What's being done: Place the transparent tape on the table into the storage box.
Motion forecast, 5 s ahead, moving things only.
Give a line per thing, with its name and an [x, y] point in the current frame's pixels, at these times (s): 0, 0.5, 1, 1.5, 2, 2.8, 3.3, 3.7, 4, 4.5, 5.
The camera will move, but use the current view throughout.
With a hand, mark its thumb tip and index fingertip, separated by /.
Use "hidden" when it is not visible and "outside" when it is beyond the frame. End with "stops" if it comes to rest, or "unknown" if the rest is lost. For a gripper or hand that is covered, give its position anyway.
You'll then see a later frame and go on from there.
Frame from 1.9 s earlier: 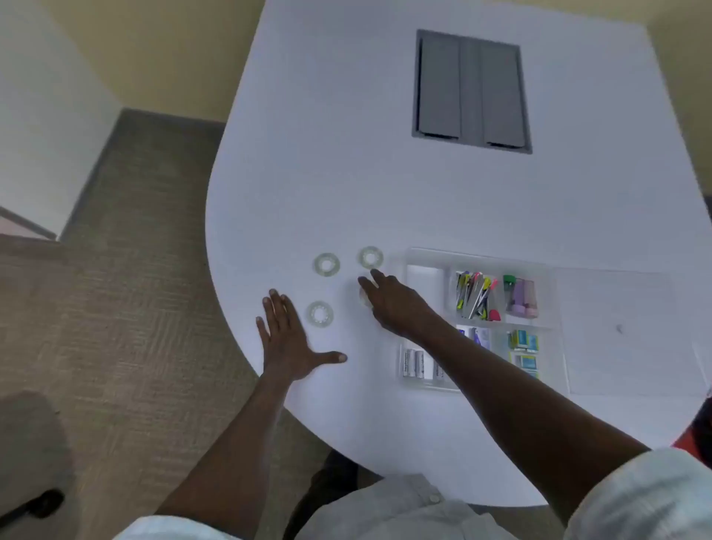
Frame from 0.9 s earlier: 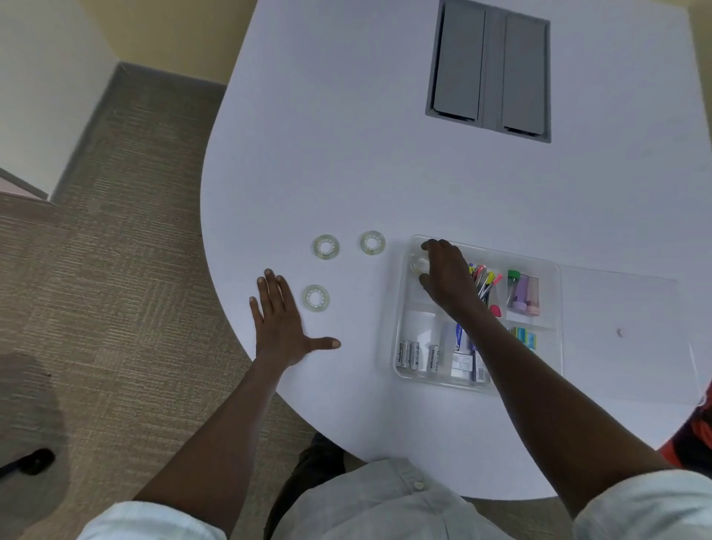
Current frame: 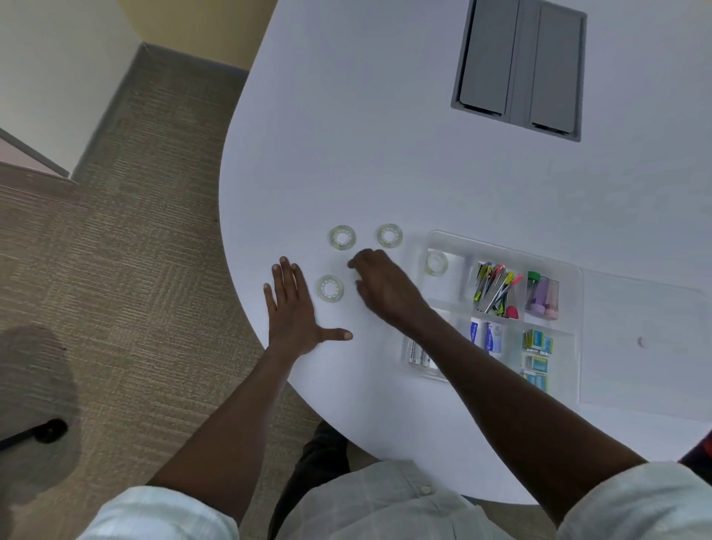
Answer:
transparent tape roll: [330, 288] [328, 290] [438, 262] [432, 286] stops
transparent tape roll: [389, 235] [389, 235] [389, 235] [389, 235] [389, 235] [385, 239] [437, 238] [446, 265] [438, 261] stops
right hand: [367, 282]/[356, 265] [339, 304]/[327, 278] [434, 280]/[440, 246] [441, 295]/[431, 266] [455, 271]/[441, 259] [397, 244]/[387, 238] [427, 251]/[441, 224] [440, 274]/[457, 256] [435, 272]/[449, 256] [431, 275]/[446, 255] [429, 272]/[445, 255]

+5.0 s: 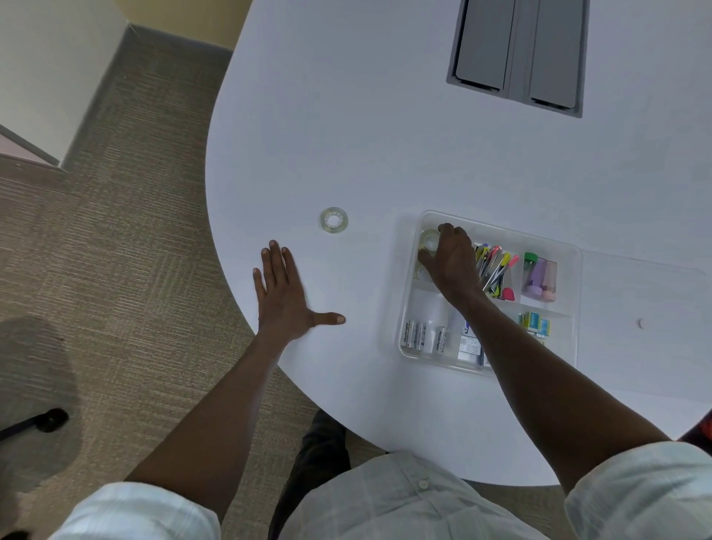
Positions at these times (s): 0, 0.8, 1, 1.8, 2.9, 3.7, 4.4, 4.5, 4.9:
transparent tape roll: [334, 219] [334, 219] [334, 219] [338, 240] [426, 268] [425, 265] [427, 269] stops
left hand: [351, 317]/[283, 250] [351, 317]/[283, 250] [351, 317]/[283, 250] [350, 317]/[282, 250] [351, 319]/[284, 250] [351, 318]/[284, 250] [348, 311]/[282, 250] [345, 293]/[284, 248] [404, 255]/[374, 230]
right hand: [423, 253]/[440, 236] [406, 226]/[410, 206] [365, 239]/[357, 208] [354, 250]/[337, 229] [422, 277]/[443, 269] [422, 276]/[439, 265] [433, 264]/[453, 271] [442, 262]/[464, 271] [544, 280]/[544, 295]

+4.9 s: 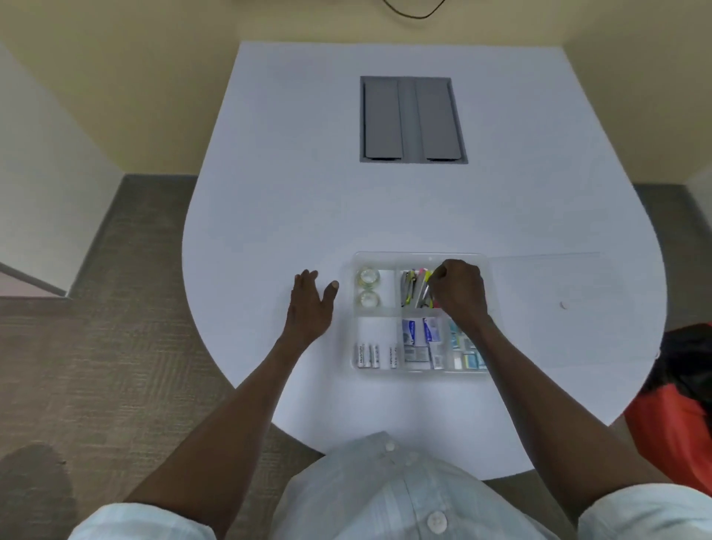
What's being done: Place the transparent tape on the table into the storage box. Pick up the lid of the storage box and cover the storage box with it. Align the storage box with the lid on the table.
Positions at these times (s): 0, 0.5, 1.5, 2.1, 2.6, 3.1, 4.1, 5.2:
clear plastic lid with orange dot: [565, 306] [566, 306] [577, 294] [500, 139] [447, 182] [416, 280] [418, 307] [418, 311]
left hand: [333, 285]/[311, 274] [421, 293]/[402, 280] [436, 284]/[415, 270] [428, 228]/[414, 218] [367, 243]/[372, 248] [349, 318]/[345, 313] [350, 350]/[348, 342] [391, 370]/[360, 301]
right hand: [441, 279]/[441, 289] [525, 328]/[523, 323] [556, 333]/[550, 321] [574, 207]/[582, 207] [558, 222]/[580, 226] [499, 322]/[504, 322] [506, 345]/[507, 336] [478, 374]/[499, 306]

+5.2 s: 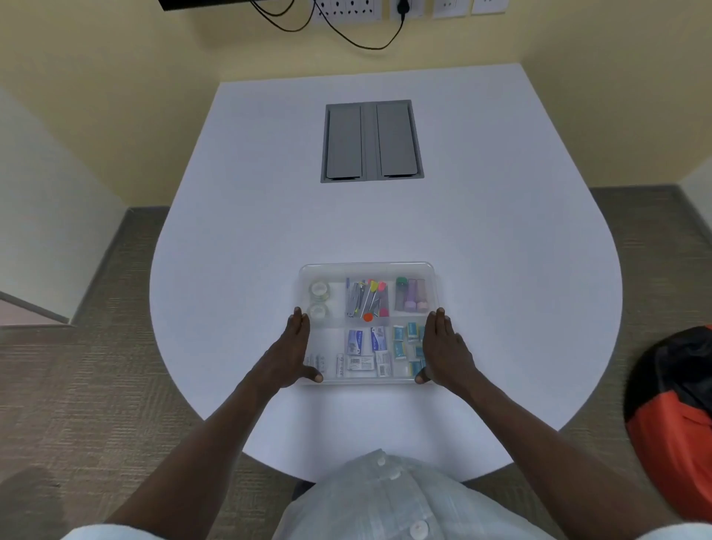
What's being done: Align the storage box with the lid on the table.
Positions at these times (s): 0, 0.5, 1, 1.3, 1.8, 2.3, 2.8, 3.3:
left hand: [327, 378]/[301, 312] [327, 380]/[303, 304] [313, 352]/[305, 269] [313, 351]/[307, 268] [318, 315]/[344, 265] [312, 331]/[344, 269] [313, 322]/[345, 269] [309, 352]/[314, 271]
right hand: [417, 380]/[436, 312] [414, 382]/[435, 309] [413, 329]/[419, 262] [416, 330]/[404, 265] [420, 323]/[395, 266] [417, 319]/[395, 261] [414, 326]/[423, 262] [414, 329]/[419, 275]

